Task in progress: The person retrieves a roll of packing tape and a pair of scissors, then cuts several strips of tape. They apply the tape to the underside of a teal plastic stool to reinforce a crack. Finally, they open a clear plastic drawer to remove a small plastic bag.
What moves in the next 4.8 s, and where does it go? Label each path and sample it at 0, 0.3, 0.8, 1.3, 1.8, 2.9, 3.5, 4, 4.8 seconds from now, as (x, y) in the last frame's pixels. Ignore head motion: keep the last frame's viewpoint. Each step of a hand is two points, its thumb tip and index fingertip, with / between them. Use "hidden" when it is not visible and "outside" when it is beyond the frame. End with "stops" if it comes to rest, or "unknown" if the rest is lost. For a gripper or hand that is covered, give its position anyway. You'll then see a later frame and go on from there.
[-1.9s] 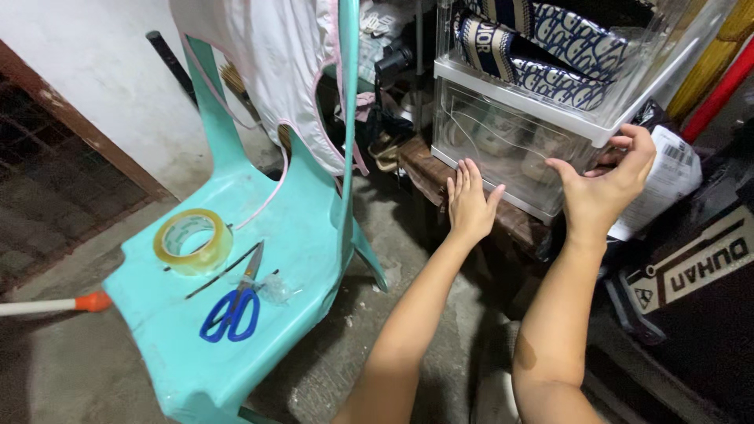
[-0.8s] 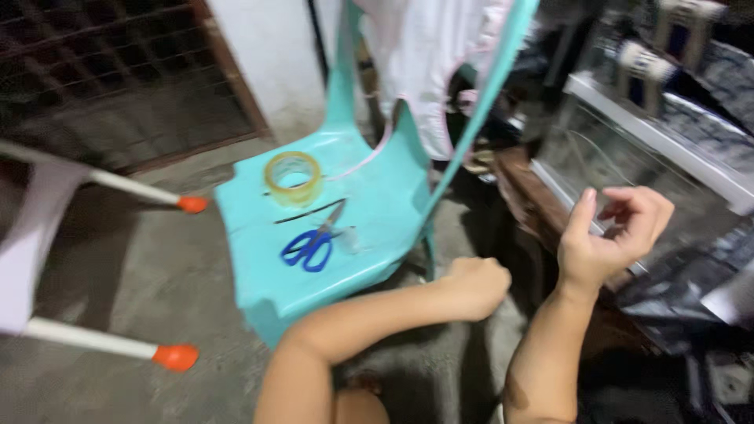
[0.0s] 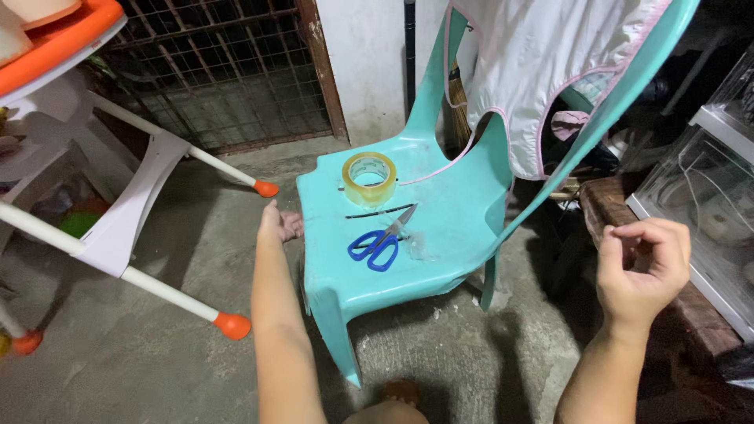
strip of clear tape: (299, 224) (300, 214) (240, 146) (547, 211) (739, 243) outside outside outside hidden
left hand: (274, 194)/(299, 209) (284, 185)/(297, 192) (251, 135)/(250, 142) (530, 210)/(532, 206) outside/(745, 226) outside outside outside (571, 246)/(578, 241)
right hand: (611, 231)/(621, 243) (599, 227)/(607, 238) (601, 225)/(608, 234) (626, 267)/(592, 188) (740, 272)/(728, 264) outside outside outside (692, 243)/(715, 225)

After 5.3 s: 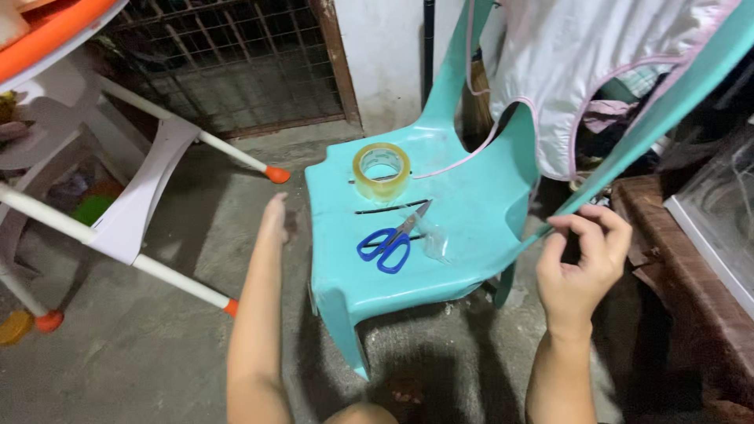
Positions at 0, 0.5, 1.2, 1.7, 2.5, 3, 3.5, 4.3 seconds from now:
strip of clear tape: hidden (309, 210) (533, 237) (676, 166) (715, 142) (720, 161) (713, 167) hidden
left hand: (285, 190)/(293, 198) (298, 191)/(305, 198) (528, 246)/(528, 227) (683, 174)/(673, 168) (727, 148)/(701, 122) (737, 170)/(685, 135) (730, 177)/(733, 161) (539, 352)/(558, 348)
right hand: (561, 231)/(556, 227) (582, 236)/(574, 231) (728, 249)/(734, 249) outside outside outside outside outside

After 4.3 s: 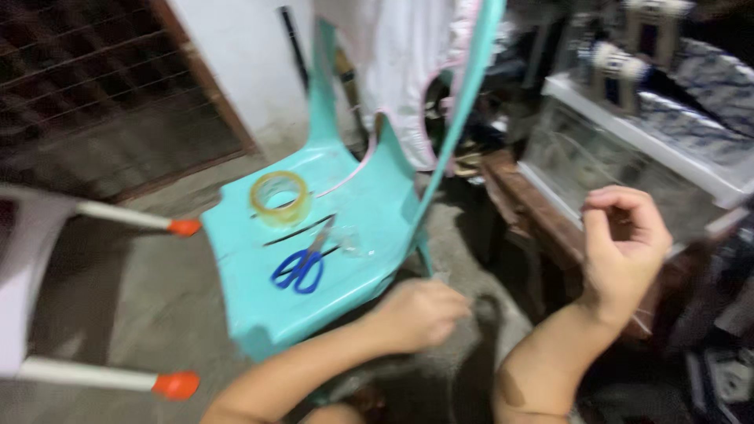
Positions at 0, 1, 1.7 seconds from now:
left hand: (445, 319)/(457, 311) (504, 218)/(519, 221) (716, 162)/(738, 170)
right hand: (591, 204)/(595, 205) (546, 182)/(543, 170) outside

